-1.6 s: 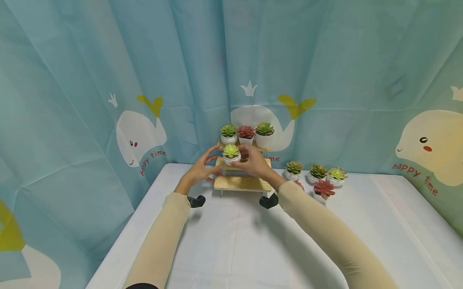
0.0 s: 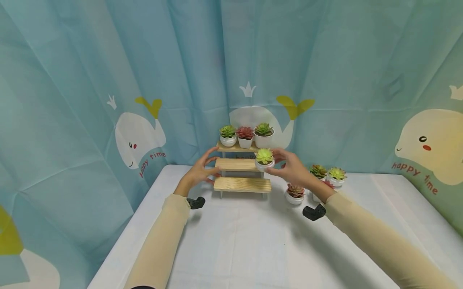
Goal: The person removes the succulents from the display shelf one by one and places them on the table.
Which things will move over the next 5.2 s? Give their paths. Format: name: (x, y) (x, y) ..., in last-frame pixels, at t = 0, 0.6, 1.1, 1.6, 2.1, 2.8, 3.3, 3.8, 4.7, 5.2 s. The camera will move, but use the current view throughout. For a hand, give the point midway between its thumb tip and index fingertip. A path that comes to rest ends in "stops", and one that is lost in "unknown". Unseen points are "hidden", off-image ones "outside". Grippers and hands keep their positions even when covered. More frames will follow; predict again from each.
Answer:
light green succulent in round white pot: (265, 160) (297, 164) (326, 169) (346, 177) (350, 186) (343, 193) stops
right hand: (267, 161) (300, 166) (331, 172) (351, 181) (355, 190) (348, 196) (347, 197) (347, 197) (348, 197) (351, 190)

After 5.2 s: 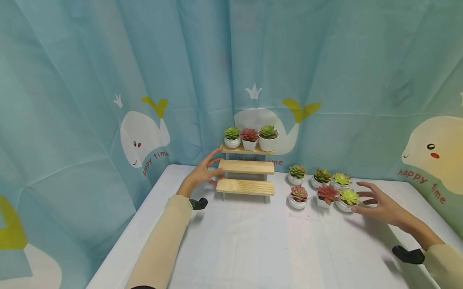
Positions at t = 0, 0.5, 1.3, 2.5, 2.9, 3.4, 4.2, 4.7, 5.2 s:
right hand: (355, 196) (359, 178) (335, 154) (279, 136) (271, 134) (270, 133) (270, 134) (272, 133) (275, 134)

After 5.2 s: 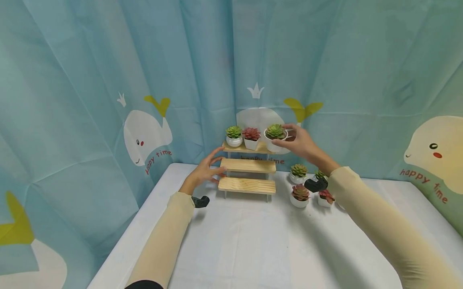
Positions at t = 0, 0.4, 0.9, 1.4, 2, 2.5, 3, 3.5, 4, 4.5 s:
green succulent in wide white pot: (276, 137) (282, 143) (290, 157) (299, 172) (304, 192) (304, 206) (304, 215) stops
right hand: (277, 133) (284, 140) (293, 154) (302, 170) (308, 190) (307, 204) (306, 212) (304, 214) stops

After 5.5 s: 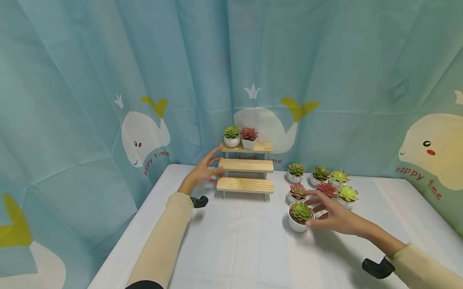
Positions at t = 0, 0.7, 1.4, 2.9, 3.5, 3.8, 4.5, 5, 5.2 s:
red succulent in square white pot: (249, 138) (249, 138) (249, 138) (248, 138) (249, 139) (249, 138) (252, 137) (260, 139) (265, 142)
right hand: (305, 208) (302, 185) (280, 152) (252, 137) (252, 138) (252, 138) (255, 137) (265, 139) (269, 143)

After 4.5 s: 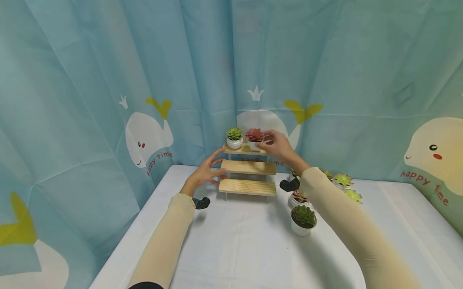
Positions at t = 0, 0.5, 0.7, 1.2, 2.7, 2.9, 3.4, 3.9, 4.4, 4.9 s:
red succulent in square white pot: (255, 139) (262, 141) (267, 144) (284, 156) (339, 198) (341, 203) (337, 210) (334, 219) stops
right hand: (258, 139) (268, 141) (272, 145) (289, 157) (344, 199) (345, 205) (342, 212) (338, 220) stops

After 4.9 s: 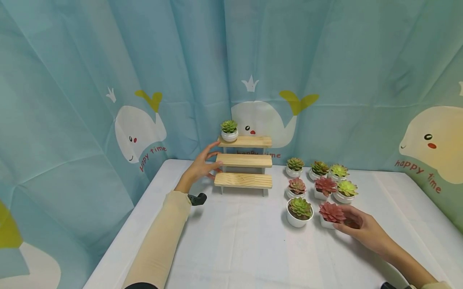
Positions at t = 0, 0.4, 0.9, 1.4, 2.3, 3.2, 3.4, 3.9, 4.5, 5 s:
right hand: (334, 216) (334, 216) (334, 216) (333, 216) (334, 216) (353, 189) (352, 178) (336, 155) (304, 140) (279, 133)

